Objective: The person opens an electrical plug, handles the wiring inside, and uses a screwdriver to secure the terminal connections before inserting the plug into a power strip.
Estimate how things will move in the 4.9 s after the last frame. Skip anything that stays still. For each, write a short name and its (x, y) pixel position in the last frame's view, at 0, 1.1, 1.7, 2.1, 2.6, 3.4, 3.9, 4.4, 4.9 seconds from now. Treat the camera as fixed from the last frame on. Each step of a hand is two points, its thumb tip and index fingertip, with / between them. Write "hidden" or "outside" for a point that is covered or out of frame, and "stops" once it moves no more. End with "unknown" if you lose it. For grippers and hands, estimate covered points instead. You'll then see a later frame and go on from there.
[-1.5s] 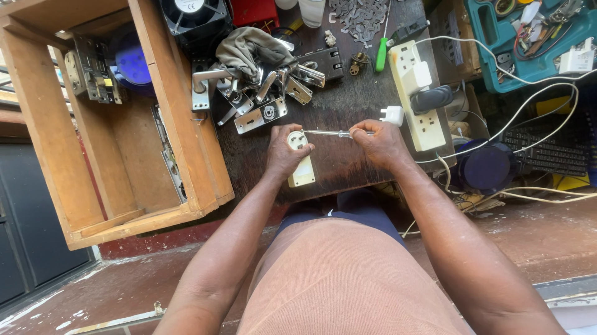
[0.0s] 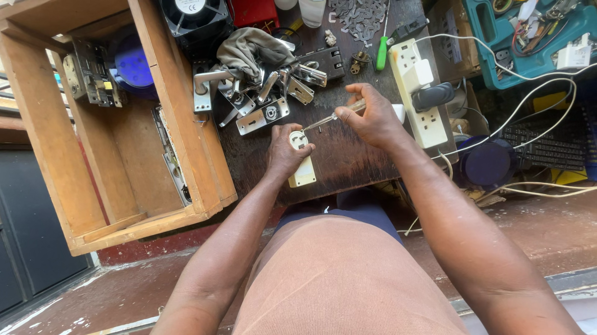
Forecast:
cream rectangular plug adapter: (300, 159) (307, 160) (311, 161) (314, 150) (304, 159) (298, 167) (295, 166) (297, 174) (296, 173)
clear-handled tester screwdriver: (336, 115) (322, 116) (324, 114) (325, 116) (337, 110) (344, 133) (343, 152) (337, 162) (330, 162)
left hand: (314, 149)/(301, 131) (316, 156)/(301, 117) (320, 158)/(308, 123) (316, 155)/(311, 121) (319, 151)/(297, 127) (273, 166)/(302, 138) (305, 183)/(282, 161) (307, 164)/(287, 152) (300, 156)/(292, 148)
right hand: (340, 111)/(349, 93) (314, 130)/(319, 136) (319, 132)/(320, 140) (319, 132)/(320, 142) (330, 129)/(330, 128) (357, 144)/(357, 131) (353, 156)/(352, 147) (349, 164)/(347, 158) (341, 161)/(337, 155)

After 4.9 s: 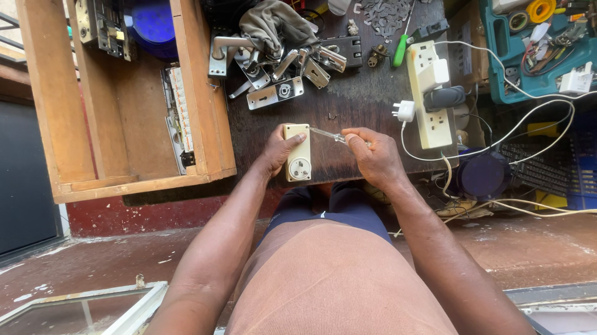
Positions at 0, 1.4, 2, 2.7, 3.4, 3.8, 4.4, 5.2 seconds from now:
clear-handled tester screwdriver: (339, 138) (343, 136) (347, 133) (343, 125) (346, 119) stops
right hand: (350, 137)/(346, 133) (355, 134)/(348, 146) (358, 130)/(350, 143) (354, 117)/(356, 114) (351, 121)/(351, 114) (359, 118)/(346, 109) (361, 99)/(368, 104) (361, 113)/(364, 102)

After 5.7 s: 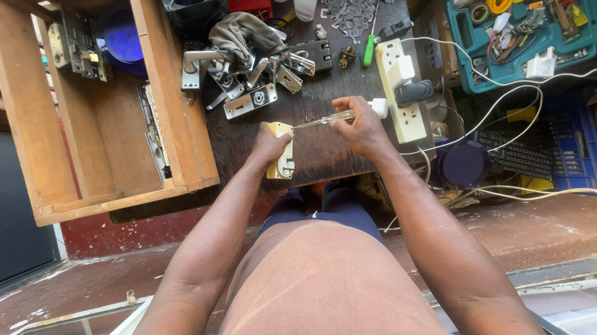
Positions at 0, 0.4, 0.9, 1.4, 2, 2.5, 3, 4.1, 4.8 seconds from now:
cream rectangular plug adapter: (282, 152) (281, 151) (291, 134) (293, 130) (291, 127) (289, 130) (292, 131) (293, 129) (296, 128)
clear-handled tester screwdriver: (326, 120) (335, 118) (318, 116) (314, 116) (314, 116) (316, 113) stops
left hand: (291, 136)/(272, 130) (290, 135)/(271, 128) (301, 139)/(285, 118) (301, 135)/(285, 113) (301, 135)/(286, 111) (298, 136)/(287, 110) (302, 139)/(290, 112) stops
right hand: (333, 121)/(335, 106) (353, 126)/(349, 116) (311, 128)/(308, 134) (306, 129)/(307, 131) (308, 123)/(306, 130) (311, 123)/(306, 127) (310, 124)/(311, 127) stops

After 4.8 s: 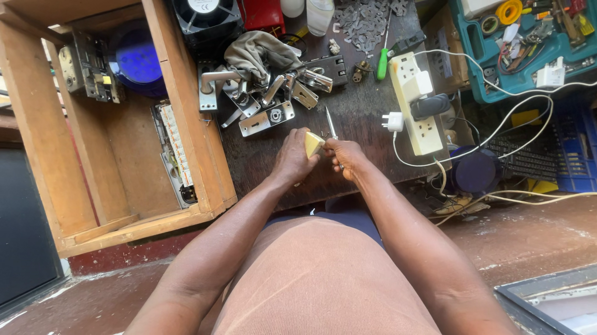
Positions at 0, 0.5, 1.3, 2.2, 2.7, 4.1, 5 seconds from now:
cream rectangular plug adapter: (312, 148) (310, 149) (298, 157) (298, 157) (299, 158) (302, 159) (298, 177)
clear-handled tester screwdriver: (334, 135) (341, 130) (356, 130) (334, 156) (336, 156) (339, 151) (343, 160)
left hand: (318, 159)/(307, 130) (318, 158)/(305, 131) (307, 152)/(294, 128) (308, 141)/(300, 129) (312, 144)/(301, 130) (313, 149)/(296, 127) (318, 171)/(308, 148)
right hand: (326, 145)/(325, 149) (327, 142)/(329, 140) (341, 139)/(345, 138) (338, 160)/(336, 154) (339, 159)/(336, 153) (344, 147)/(340, 164) (349, 162)/(357, 167)

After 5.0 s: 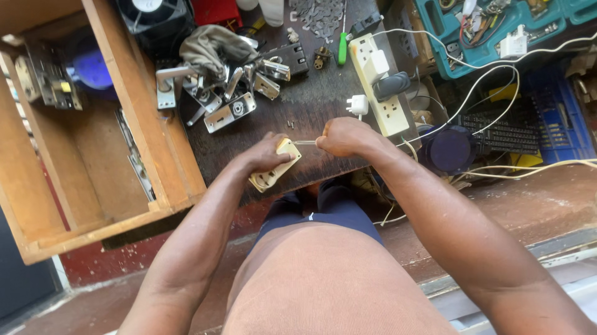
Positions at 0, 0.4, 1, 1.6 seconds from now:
cream rectangular plug adapter: (276, 165) (285, 153) stops
left hand: (294, 156)/(284, 135) (293, 158)/(288, 136) (302, 171)/(296, 138) (306, 169)/(299, 139)
right hand: (321, 143)/(331, 148) (321, 143)/(321, 143) (326, 131)/(326, 136) (321, 124)/(339, 127)

